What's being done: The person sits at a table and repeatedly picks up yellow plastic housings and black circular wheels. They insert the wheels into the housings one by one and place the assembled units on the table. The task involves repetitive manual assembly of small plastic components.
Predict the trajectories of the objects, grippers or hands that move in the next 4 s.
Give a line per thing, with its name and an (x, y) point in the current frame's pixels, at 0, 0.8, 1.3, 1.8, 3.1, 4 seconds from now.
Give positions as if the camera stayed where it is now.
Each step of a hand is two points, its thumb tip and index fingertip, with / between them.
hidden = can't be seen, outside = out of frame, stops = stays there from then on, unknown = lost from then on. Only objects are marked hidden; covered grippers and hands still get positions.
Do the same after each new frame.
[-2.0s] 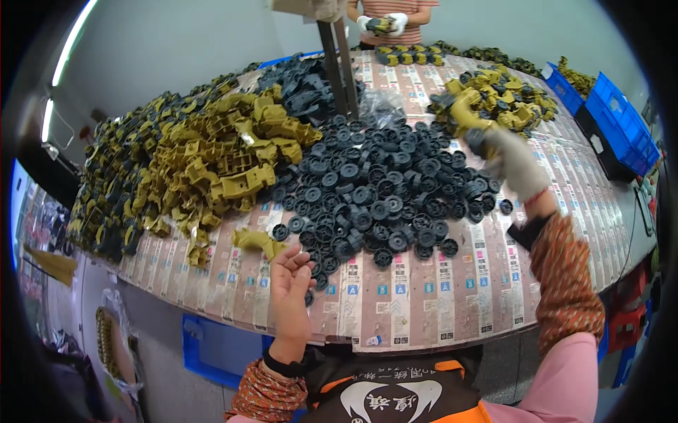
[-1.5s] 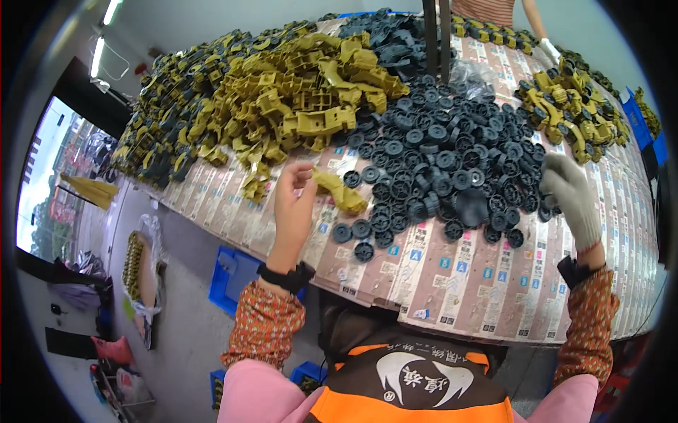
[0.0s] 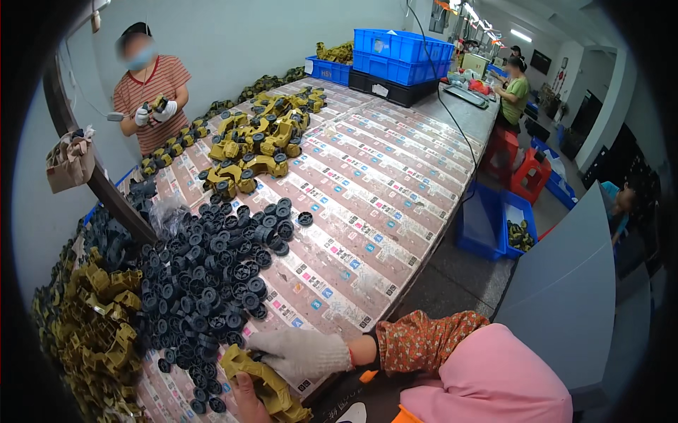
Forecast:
yellow toy car housing: (265, 383) (265, 386) (266, 387) (270, 383) (276, 376) (246, 388)
black plastic wheel: (254, 354) (260, 360) (265, 362) (274, 357) (276, 351) (226, 356)
left hand: (240, 372)/(237, 358) (242, 375)/(238, 363) (252, 382)/(246, 370) (247, 377)/(264, 362) (291, 372)/(256, 357) (227, 382)/(237, 369)
right hand: (264, 360)/(251, 349) (268, 368)/(253, 350) (279, 369)/(265, 354) (286, 356)/(272, 349) (289, 355)/(277, 345) (259, 294)/(250, 290)

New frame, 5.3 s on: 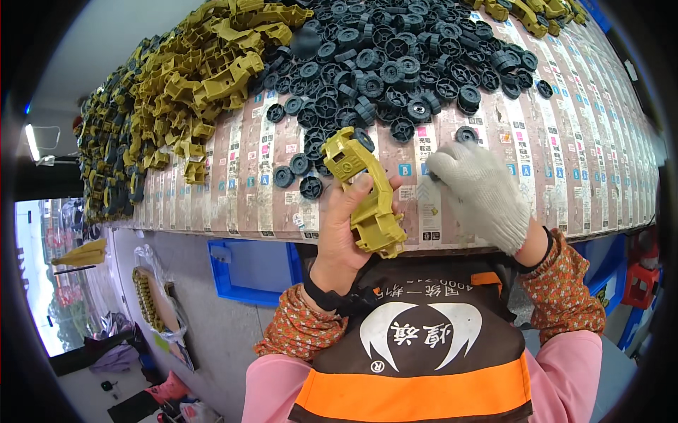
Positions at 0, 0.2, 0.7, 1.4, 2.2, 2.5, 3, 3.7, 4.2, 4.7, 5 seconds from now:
yellow toy car housing: (371, 192) (375, 189) (373, 191) (414, 198) (400, 201) (397, 212) (389, 212) (398, 215) (403, 219) (367, 208) (356, 208)
black plastic wheel: (363, 140) (365, 133) (375, 149) hidden hidden hidden hidden hidden hidden hidden hidden
black plastic wheel: (435, 173) (417, 200) (413, 217) hidden hidden hidden hidden hidden hidden hidden hidden
black plastic wheel: (466, 136) (466, 136) (466, 136) (467, 137) (467, 138) (425, 176) (406, 173) (421, 187) (397, 184) (375, 181) (351, 168)
left hand: (359, 179)/(370, 164) (380, 182)/(369, 159) (400, 195)/(367, 165) (428, 220)/(415, 167) (387, 174)/(393, 161) (382, 183)/(394, 175) (378, 187)/(386, 175) (417, 219)/(377, 166) (423, 239)/(389, 180) (382, 198)/(347, 161) (344, 181)/(342, 171)
right hand: (447, 179)/(441, 167) (425, 207)/(419, 187) (426, 230)/(418, 209) (468, 187)/(458, 143) (476, 144)/(473, 126) (459, 170)/(455, 155) (429, 196)/(418, 176) (429, 197)/(422, 167) (436, 222)/(426, 188) (415, 135)/(412, 125) (410, 141)/(406, 133)

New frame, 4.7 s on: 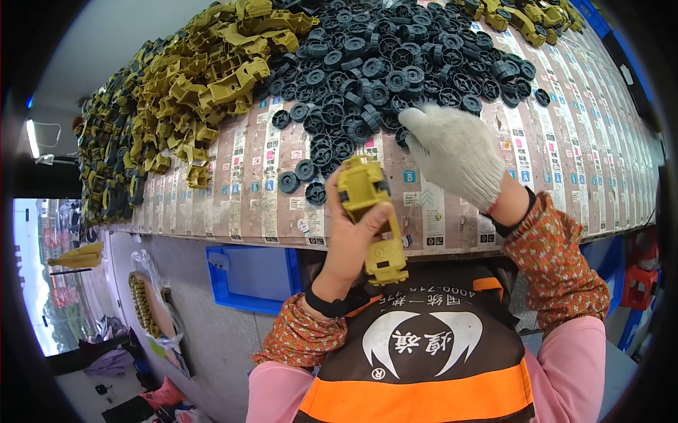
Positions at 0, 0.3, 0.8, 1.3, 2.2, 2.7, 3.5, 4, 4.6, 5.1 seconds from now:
yellow toy car housing: (373, 214) (362, 214) (359, 207) (361, 208) (429, 58) hidden hidden hidden hidden hidden
yellow toy car housing: (238, 81) (238, 81) (238, 81) (238, 81) (238, 81) (238, 81) (261, 81) (297, 175) (373, 216) (398, 226)
black plastic wheel: (381, 187) (358, 174) (347, 166) (348, 166) (398, 34) hidden hidden hidden hidden hidden
black plastic wheel: (405, 137) (402, 146) (406, 221) (405, 229) hidden hidden hidden hidden hidden hidden
black plastic wheel: hidden hidden hidden hidden hidden hidden hidden hidden (454, 139) (420, 188)
left hand: (388, 203)/(353, 168) (351, 187)/(348, 177) (351, 184)/(326, 168) (354, 186)/(313, 166) (347, 169)/(312, 134) (239, 164)/(232, 153) (270, 95)/(251, 77) (273, 149)/(305, 137) (350, 180)/(379, 184) (405, 209)/(386, 180)
right hand: (419, 142)/(417, 133) (414, 149)/(411, 141) (413, 233)/(408, 213) (418, 245)/(410, 223) (451, 90)/(453, 94) outside (498, 162)/(490, 145) (451, 128)/(446, 116) (460, 144)/(462, 132) (430, 195)/(415, 174)

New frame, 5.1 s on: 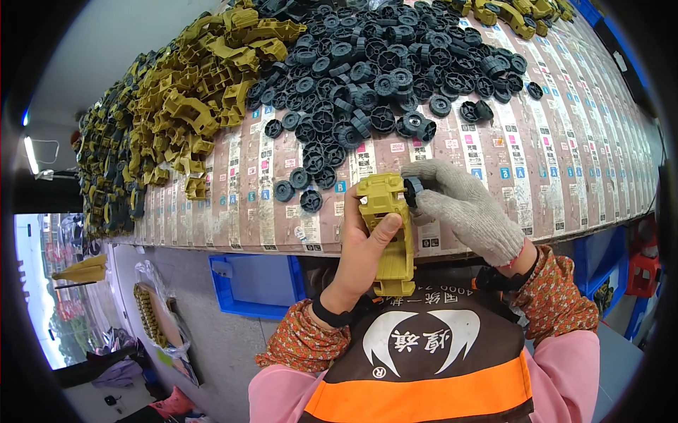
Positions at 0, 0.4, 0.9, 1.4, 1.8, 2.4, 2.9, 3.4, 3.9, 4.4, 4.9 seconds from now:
yellow toy car housing: (390, 231) (396, 229) (411, 229) (367, 219) (359, 209) (363, 211) (398, 219) (362, 208) (289, 249) (313, 248) (330, 244)
black plastic wheel: (411, 191) (418, 191) (391, 178) (362, 166) (342, 159) (371, 176) hidden hidden hidden hidden hidden
black plastic wheel: (426, 129) (426, 129) (426, 129) (426, 137) (403, 214) hidden hidden hidden hidden hidden hidden
black plastic wheel: hidden hidden hidden hidden hidden hidden hidden hidden (304, 135) (329, 193) (341, 210)
left hand: (396, 213)/(378, 184) (412, 225)/(385, 188) (427, 243)/(399, 194) (358, 188)/(354, 173) (349, 183)/(336, 170) (385, 202)/(337, 169) (418, 228)/(392, 165) (333, 225)/(319, 184) (276, 236)/(278, 218) (312, 233)/(305, 210) (350, 239)/(309, 205)
right hand: (420, 197)/(406, 177) (426, 198)/(417, 181) (442, 216)/(425, 196) (436, 132)/(434, 120) (412, 219)/(411, 203) (417, 250)/(405, 225) (439, 202)/(428, 160) (401, 238)/(417, 207) (329, 167)/(316, 156) (332, 197)/(323, 180) (351, 219)/(337, 199)

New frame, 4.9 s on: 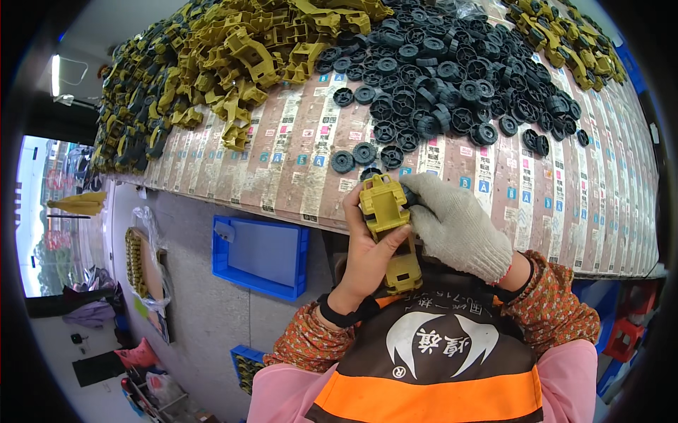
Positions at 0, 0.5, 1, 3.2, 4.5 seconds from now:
yellow toy car housing: (391, 227) (386, 242) (348, 236) hidden hidden
yellow toy car housing: (235, 129) (235, 129) (235, 129) (235, 129) (325, 140)
black plastic wheel: (408, 196) (377, 197) (350, 198) hidden hidden
left hand: (407, 227)/(370, 183) (401, 257)/(370, 206) (346, 217)/(335, 196) (297, 167)/(290, 150) (345, 195)/(340, 152)
right hand: (417, 207)/(406, 183) (414, 230)/(406, 210) (387, 182)/(374, 172) unknown

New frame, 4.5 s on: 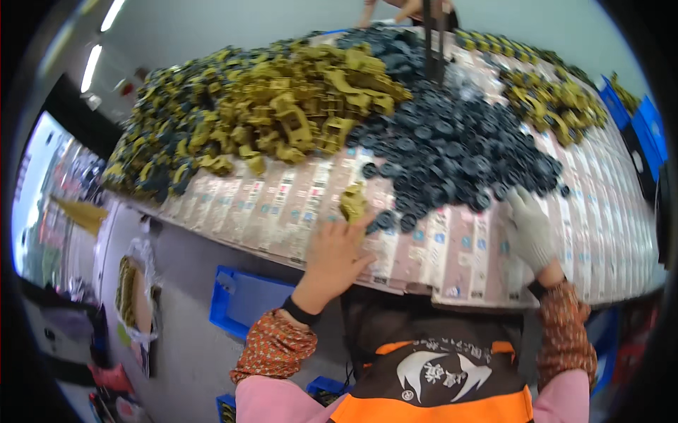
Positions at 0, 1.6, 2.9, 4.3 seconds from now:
yellow toy car housing: (353, 205) (389, 234) (442, 265) (438, 257)
black plastic wheel: hidden (512, 217) (457, 244) (443, 232)
left hand: (365, 253)/(364, 216) (402, 225)/(365, 205) (448, 270)/(424, 241) (440, 243)/(430, 233)
right hand: (509, 215)/(508, 196) (515, 214)/(518, 209) (463, 253)/(459, 233) (486, 206)/(481, 191)

